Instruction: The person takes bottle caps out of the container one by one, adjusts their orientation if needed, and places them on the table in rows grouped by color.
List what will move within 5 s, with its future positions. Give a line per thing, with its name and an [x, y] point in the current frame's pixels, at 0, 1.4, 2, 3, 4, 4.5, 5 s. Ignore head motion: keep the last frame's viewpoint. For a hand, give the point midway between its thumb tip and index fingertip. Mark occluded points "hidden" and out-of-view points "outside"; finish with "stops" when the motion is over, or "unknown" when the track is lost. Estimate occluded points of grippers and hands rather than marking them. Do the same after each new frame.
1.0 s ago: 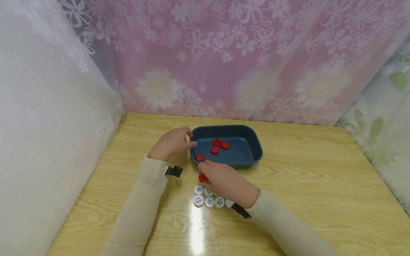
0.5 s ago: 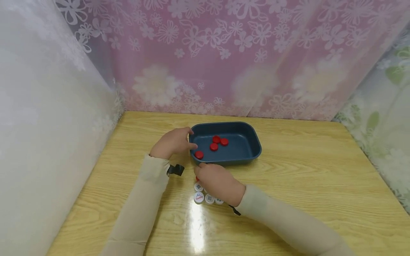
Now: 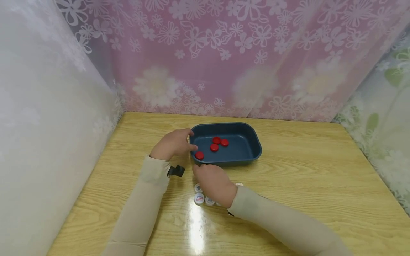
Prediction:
red bottle cap: [225, 143] [225, 143] [225, 143] [225, 143] hidden hidden [217, 168]
right hand: [205, 176] [240, 131] [241, 134] [229, 142] [227, 149] [224, 142] [221, 170]

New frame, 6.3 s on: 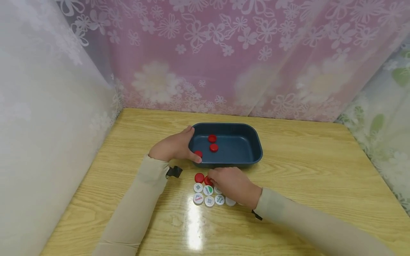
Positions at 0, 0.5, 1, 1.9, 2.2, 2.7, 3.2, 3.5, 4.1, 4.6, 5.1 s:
red bottle cap: [213, 148] [213, 148] [213, 148] [213, 148] [213, 148] [213, 148] [213, 148] [211, 150] [207, 132] [230, 175] [222, 176]
right hand: [217, 182] [234, 153] [246, 135] [238, 145] [235, 148] [231, 147] [219, 150] [217, 149] [213, 137] [234, 179] [228, 179]

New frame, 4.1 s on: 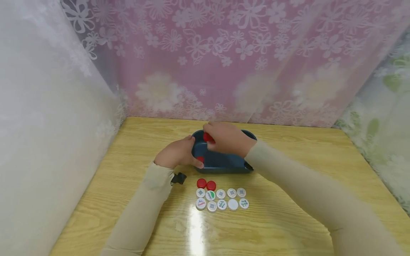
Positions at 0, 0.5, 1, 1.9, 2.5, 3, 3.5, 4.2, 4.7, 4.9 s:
red bottle cap: [208, 137] [230, 179] [223, 181] [219, 181] [220, 182] [217, 184] stops
right hand: [213, 142] [234, 182] [228, 183] [225, 182] [225, 182] [230, 159] [237, 141] [235, 141] [227, 145] [223, 141]

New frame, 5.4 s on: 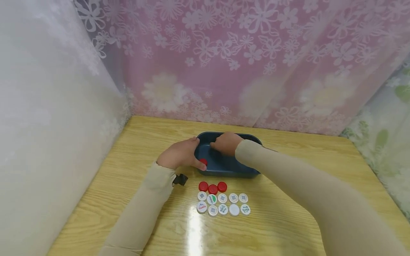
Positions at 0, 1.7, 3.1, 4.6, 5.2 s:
red bottle cap: hidden [284, 165] [231, 186] stops
right hand: [222, 149] [281, 166] [235, 189] [206, 163] [203, 161]

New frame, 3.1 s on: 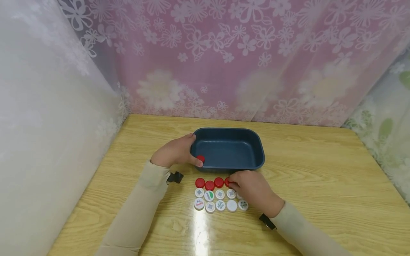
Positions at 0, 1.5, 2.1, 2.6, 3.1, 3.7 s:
right hand: [233, 185] [202, 160] [200, 158] [200, 160] [207, 156] unknown

